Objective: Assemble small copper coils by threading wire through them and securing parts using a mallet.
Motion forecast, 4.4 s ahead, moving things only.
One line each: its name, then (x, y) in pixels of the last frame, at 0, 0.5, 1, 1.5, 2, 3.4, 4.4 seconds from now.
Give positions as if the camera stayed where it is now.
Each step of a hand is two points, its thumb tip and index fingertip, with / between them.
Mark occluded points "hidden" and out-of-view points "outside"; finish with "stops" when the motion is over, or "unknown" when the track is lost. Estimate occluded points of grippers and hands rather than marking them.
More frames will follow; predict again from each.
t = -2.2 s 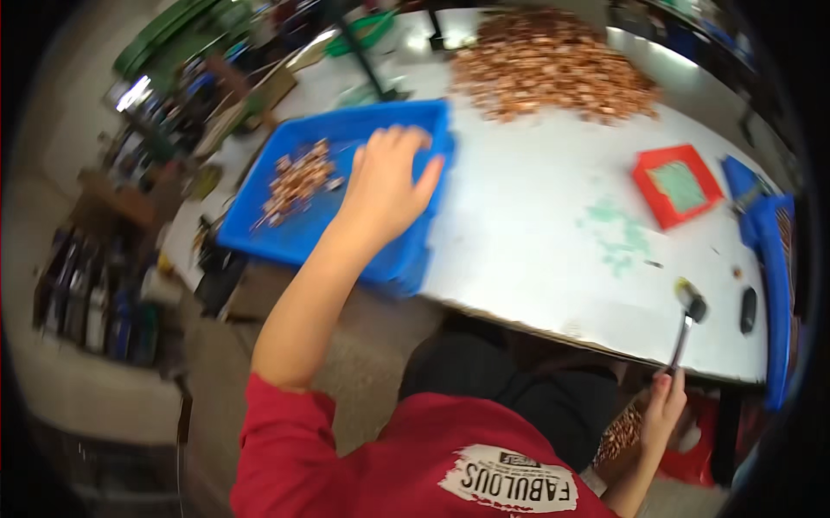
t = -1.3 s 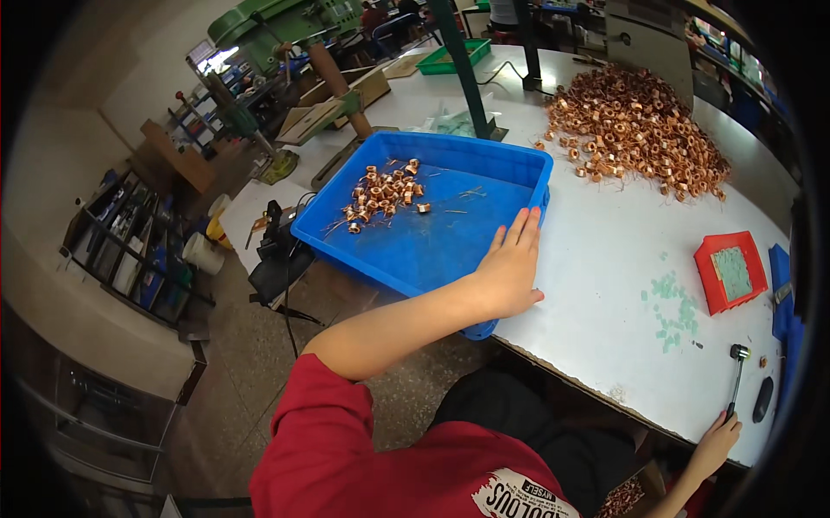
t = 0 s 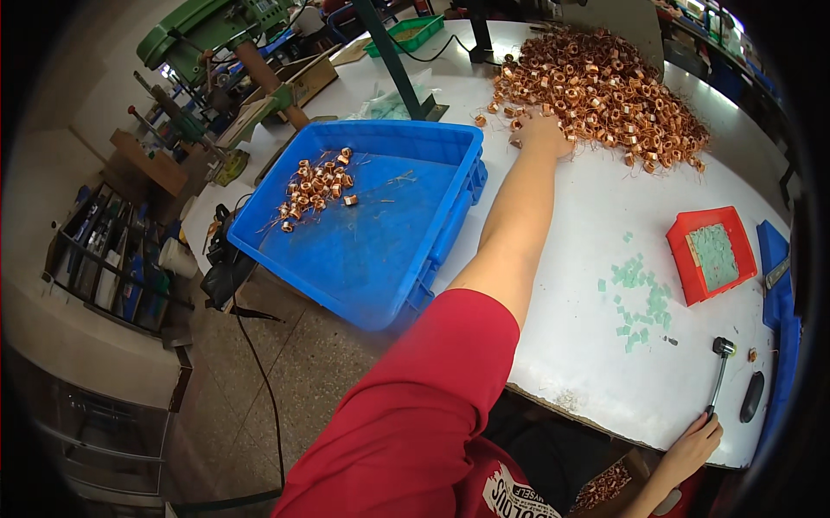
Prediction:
small mallet with black handle: (716, 391) (717, 388) (716, 393) (711, 399) (710, 399) (708, 407) (708, 407)
handful of copper coils: (521, 128) (570, 164) (587, 194) (584, 184) (562, 194) stops
copper ring coil with wire leads: hidden hidden hidden hidden (526, 101) (561, 439) (537, 448)
left hand: (570, 145)/(548, 122) (572, 167)/(563, 159) (594, 161)/(580, 164) (545, 179)/(536, 179) (541, 145)/(541, 134) (562, 443)/(583, 428) (529, 454)/(548, 446)
right hand: (706, 418)/(715, 416) (709, 413)/(717, 412) (706, 418)/(714, 416) (704, 419)/(714, 415) (704, 420)/(714, 415) (600, 444)/(608, 415) (498, 517)/(523, 497)

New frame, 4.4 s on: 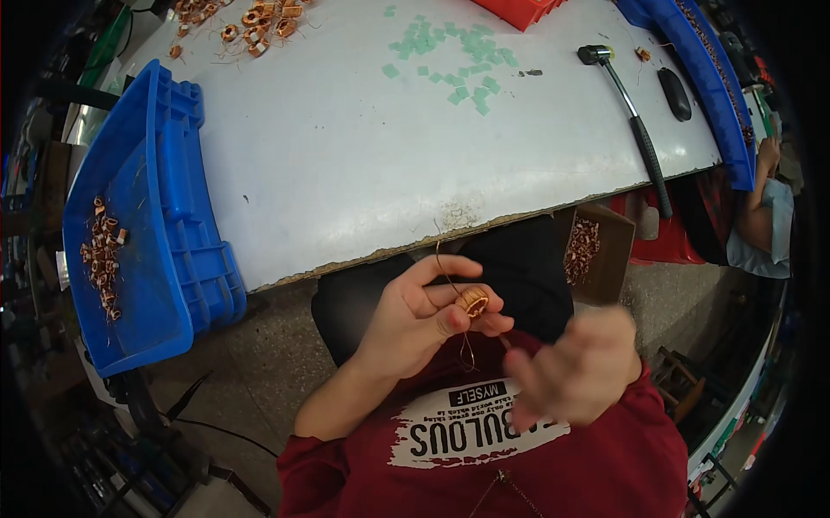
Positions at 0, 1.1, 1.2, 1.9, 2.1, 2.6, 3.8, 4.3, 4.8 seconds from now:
copper ring coil with wire leads: (472, 302) (431, 294) (439, 301) (422, 294) (436, 286) (472, 335) (459, 331) (372, 286) (418, 261)
left hand: (468, 320)/(483, 286) (425, 317)/(433, 262) (431, 324)/(434, 267) (421, 311)/(423, 263) (442, 304)/(429, 252) (479, 348)/(459, 272) (470, 344)/(452, 305) (392, 301)/(351, 232) (415, 274)/(408, 229)
right hand: (505, 419)/(512, 368) (482, 306)/(472, 320) (461, 332)/(452, 347) (448, 333)/(427, 316) (452, 329)/(434, 311) (464, 265)/(440, 249) (494, 225)/(471, 265) (411, 357)/(392, 330) (424, 338)/(425, 329)

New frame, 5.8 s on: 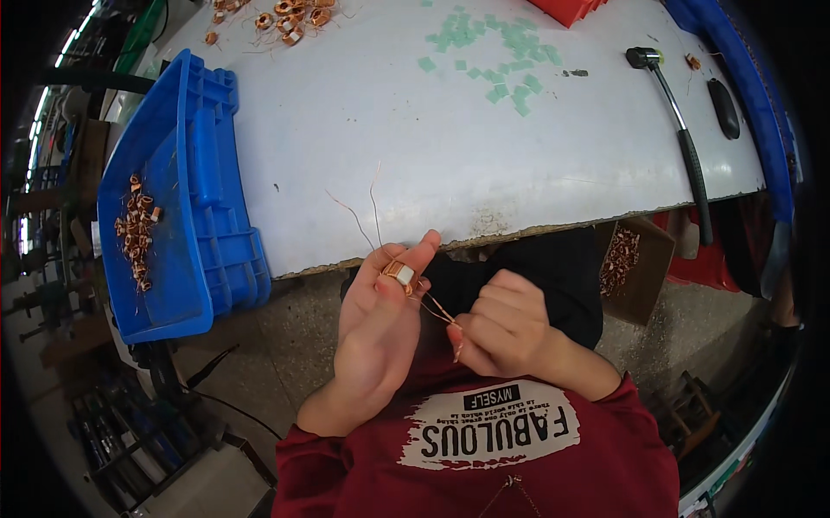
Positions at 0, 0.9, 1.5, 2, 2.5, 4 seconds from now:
copper ring coil with wire leads: (399, 275) (499, 312) (441, 309) (427, 299) (453, 299) (471, 298)
small pale green spacer: hidden hidden hidden (527, 115) (502, 272) hidden
left hand: (394, 279)/(415, 246) (505, 321)/(505, 296) (452, 322)/(461, 317) (436, 308)/(451, 303) (447, 312)/(480, 286) (465, 327)/(479, 288)
right hand: (453, 329)/(458, 330) (510, 279)/(521, 312) (589, 84)/(585, 110) (540, 121)/(536, 111) (506, 272)/(511, 263) (494, 305)/(472, 305)

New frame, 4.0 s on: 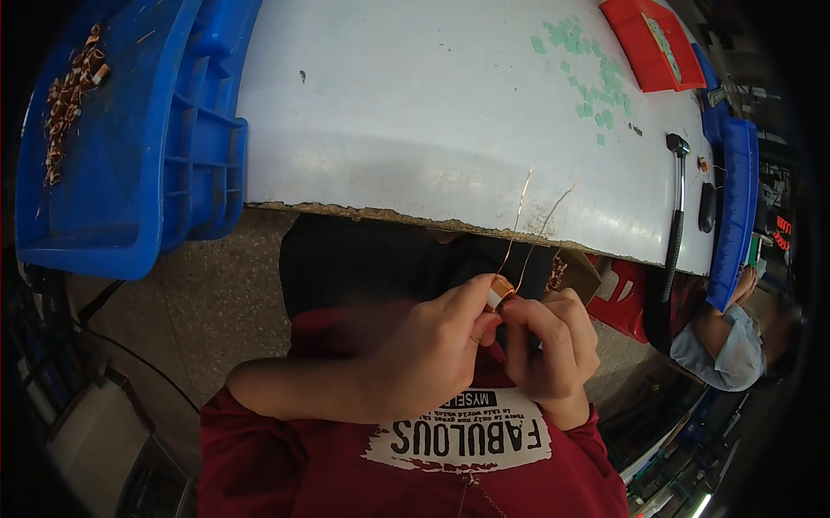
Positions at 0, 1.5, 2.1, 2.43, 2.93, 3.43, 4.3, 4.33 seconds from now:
small mallet with black handle: (678, 212) (613, 301) (631, 264) (590, 263) (600, 259) (621, 266) (644, 240) (645, 242)
copper ring coil with wire leads: (499, 294) (485, 249) (506, 207) (501, 208) (502, 205) (512, 206) (536, 299) (542, 307)
left hand: (480, 322)/(512, 286) (462, 259)/(487, 253) (497, 219)/(507, 225) (497, 220)/(507, 227) (497, 221)/(511, 219) (503, 219)/(516, 221) (540, 316)/(552, 292) (545, 310)/(561, 292)
right hand: (516, 306)/(513, 304) (602, 320)/(599, 297) (622, 290)/(615, 287) (612, 280)/(611, 279) (606, 269)/(612, 269) (624, 270)/(624, 270) (622, 251)/(599, 254) (623, 251)/(599, 254)

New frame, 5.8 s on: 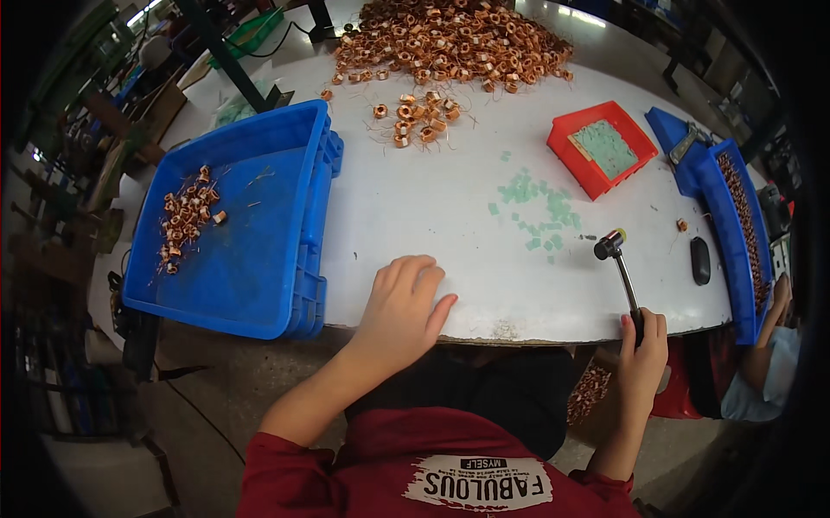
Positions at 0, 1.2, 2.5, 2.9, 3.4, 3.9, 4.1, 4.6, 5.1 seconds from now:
small mallet with black handle: (632, 300) hidden (644, 288) stops
copper ring coil with wire leads: hidden (478, 117) (472, 401) (480, 411) (465, 398) (468, 416) (468, 420) (455, 378) (441, 378)
left hand: (454, 310)/(444, 279) (320, 291)/(418, 305) (458, 402)/(489, 389) (477, 415)/(499, 407) (460, 400)/(479, 389) (460, 425)/(480, 414) (459, 424)/(484, 409) (444, 386)/(466, 360) (436, 381)/(451, 356)
right hand: (629, 322)/(637, 317) (480, 127)/(464, 115) (496, 353)/(485, 357) (490, 364)/(486, 392) (476, 391)/(480, 400) (483, 348)/(472, 387) (469, 353)/(465, 390) (469, 430)/(465, 417) (446, 431)/(445, 418)

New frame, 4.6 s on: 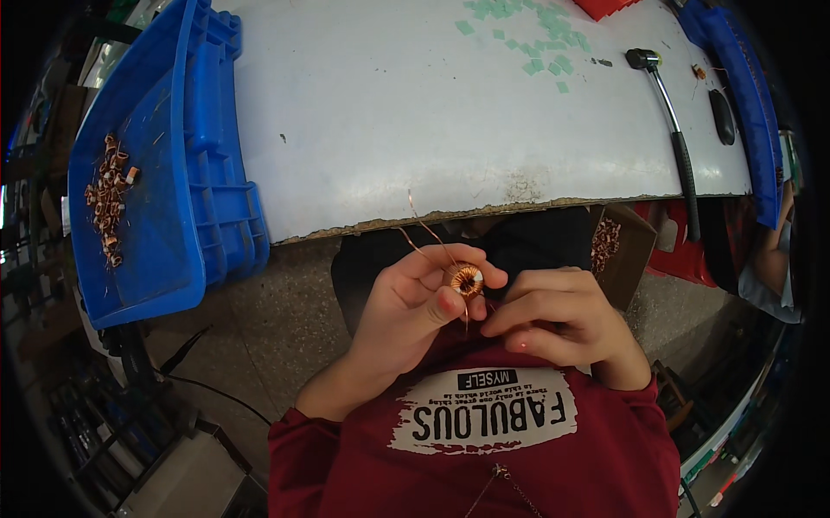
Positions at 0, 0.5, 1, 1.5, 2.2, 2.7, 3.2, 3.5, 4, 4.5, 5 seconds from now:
copper ring coil with wire leads: (466, 280) (445, 277) (477, 290) (498, 316) (506, 319) (486, 298) (447, 258) (428, 241) (416, 230) (507, 274) (506, 274)
left hand: (453, 299)/(474, 248) (439, 290)/(452, 244) (489, 302)/(478, 252) (505, 327)/(471, 308) (511, 328)/(480, 314) (489, 305)/(468, 287) (459, 270)/(452, 211) (435, 249)/(441, 206) (427, 235)/(417, 196) (512, 283)/(487, 217) (509, 282)/(513, 262)
right hand: (501, 349)/(491, 331) (468, 347)/(464, 330) (533, 230)/(497, 233) (509, 252)/(485, 298) (525, 225)/(530, 279) (524, 227)/(516, 274) (492, 263)/(473, 246) (454, 308)/(442, 296) (467, 291)/(463, 286) (534, 239)/(518, 232) (510, 239)/(509, 264)

